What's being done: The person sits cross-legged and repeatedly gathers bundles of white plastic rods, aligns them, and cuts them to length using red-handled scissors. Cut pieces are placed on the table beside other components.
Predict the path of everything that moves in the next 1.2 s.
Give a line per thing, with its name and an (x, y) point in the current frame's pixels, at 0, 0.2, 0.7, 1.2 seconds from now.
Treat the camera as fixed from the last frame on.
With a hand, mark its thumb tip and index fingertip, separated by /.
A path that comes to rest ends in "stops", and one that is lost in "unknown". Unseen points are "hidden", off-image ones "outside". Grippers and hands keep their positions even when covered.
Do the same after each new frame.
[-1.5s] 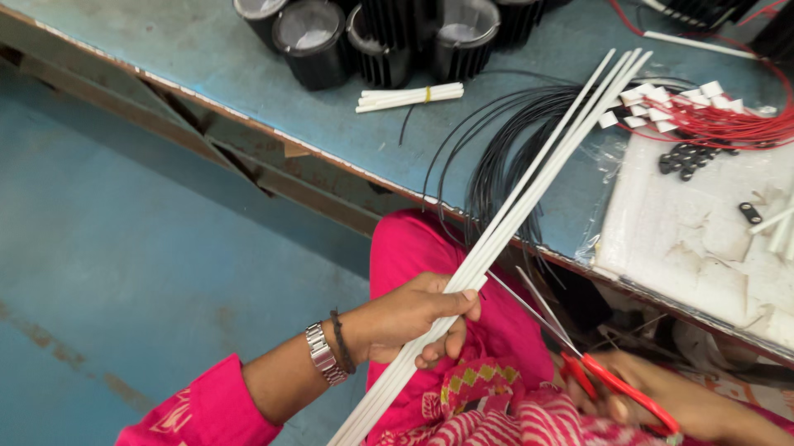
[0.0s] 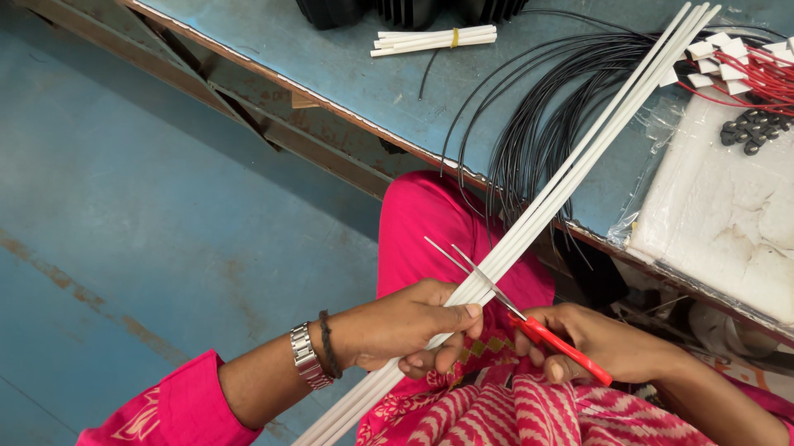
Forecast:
bundle of long white plastic rods: (511, 245) (509, 247) (508, 247) (526, 236)
left hand: (477, 310)/(469, 338) (475, 310)/(468, 339) (476, 306)/(466, 335) (494, 297)/(480, 325)
right hand: (546, 381)/(528, 358) (546, 386)/(532, 365) (538, 391)/(537, 371) (543, 386)/(551, 367)

